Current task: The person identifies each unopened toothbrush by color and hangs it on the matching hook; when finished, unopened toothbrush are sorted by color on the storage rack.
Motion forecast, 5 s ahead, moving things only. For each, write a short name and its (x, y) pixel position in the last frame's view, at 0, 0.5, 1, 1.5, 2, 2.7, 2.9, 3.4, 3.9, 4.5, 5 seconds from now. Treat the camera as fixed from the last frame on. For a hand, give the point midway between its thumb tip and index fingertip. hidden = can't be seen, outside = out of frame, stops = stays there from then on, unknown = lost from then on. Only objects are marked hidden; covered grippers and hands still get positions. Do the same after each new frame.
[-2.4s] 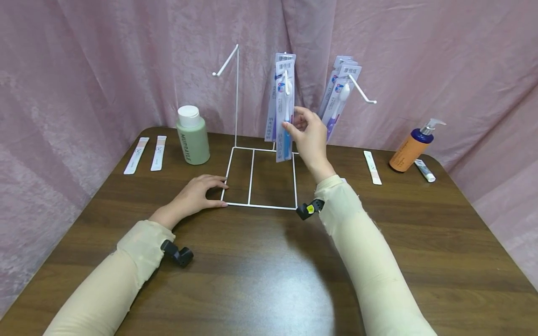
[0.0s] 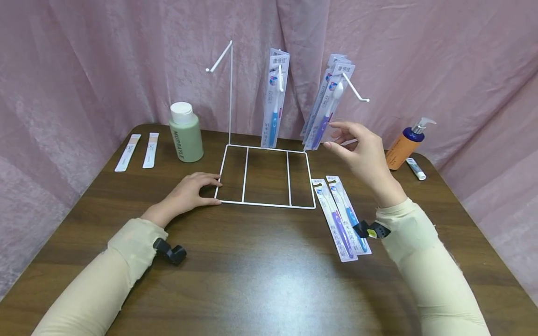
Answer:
packaged blue toothbrush: (348, 214) (348, 214) (348, 214) (348, 214) (348, 214) (349, 215) (350, 215) (351, 215) (353, 214) (362, 205) (376, 183)
right hand: (325, 134) (345, 154) (346, 176) (343, 192) (340, 199) (340, 198) (341, 199) (342, 198) (344, 199) (356, 189) (373, 167)

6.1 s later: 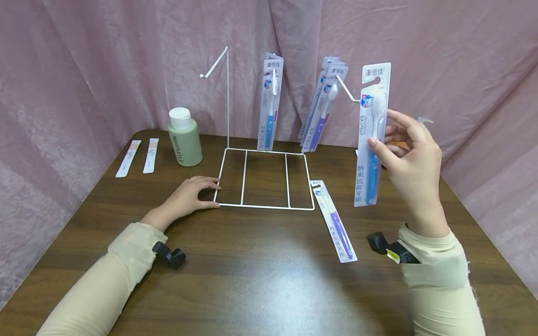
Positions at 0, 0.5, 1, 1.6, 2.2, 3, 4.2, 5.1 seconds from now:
packaged blue toothbrush: (372, 136) (333, 134) (303, 134) (289, 136) (280, 133) (277, 119) (267, 108) (267, 108)
right hand: (374, 126) (336, 126) (305, 124) (291, 126) (283, 124) (279, 111) (278, 106) (294, 124)

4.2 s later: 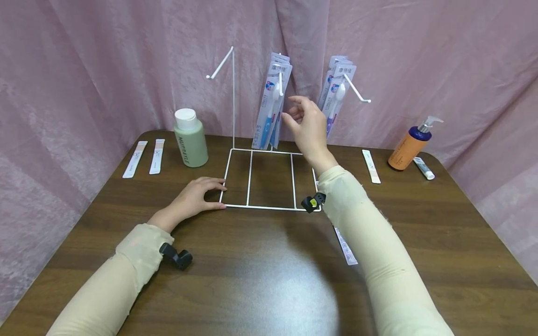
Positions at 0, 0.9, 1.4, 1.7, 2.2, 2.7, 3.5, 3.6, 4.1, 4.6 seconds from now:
packaged purple toothbrush: (340, 238) (340, 238) (340, 238) (340, 238) (340, 238) (340, 238) (337, 226) (336, 225) (335, 225) (340, 216)
right hand: (284, 107) (301, 124) (323, 151) (330, 172) (334, 195) (333, 208) (333, 211) (332, 210) (334, 210) (342, 200)

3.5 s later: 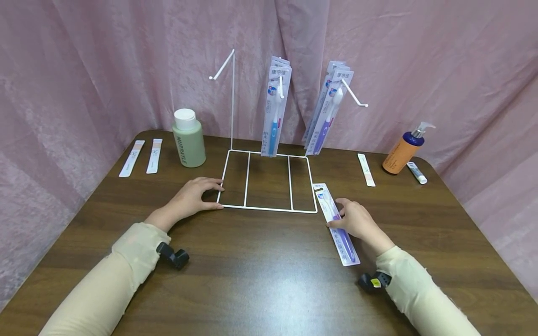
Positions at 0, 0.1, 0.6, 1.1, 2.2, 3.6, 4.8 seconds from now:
packaged purple toothbrush: (336, 224) (336, 223) (335, 224) (341, 214) (331, 164) (289, 143) (280, 122)
right hand: (329, 212) (329, 212) (331, 212) (338, 202) (331, 160) (291, 141) (281, 123)

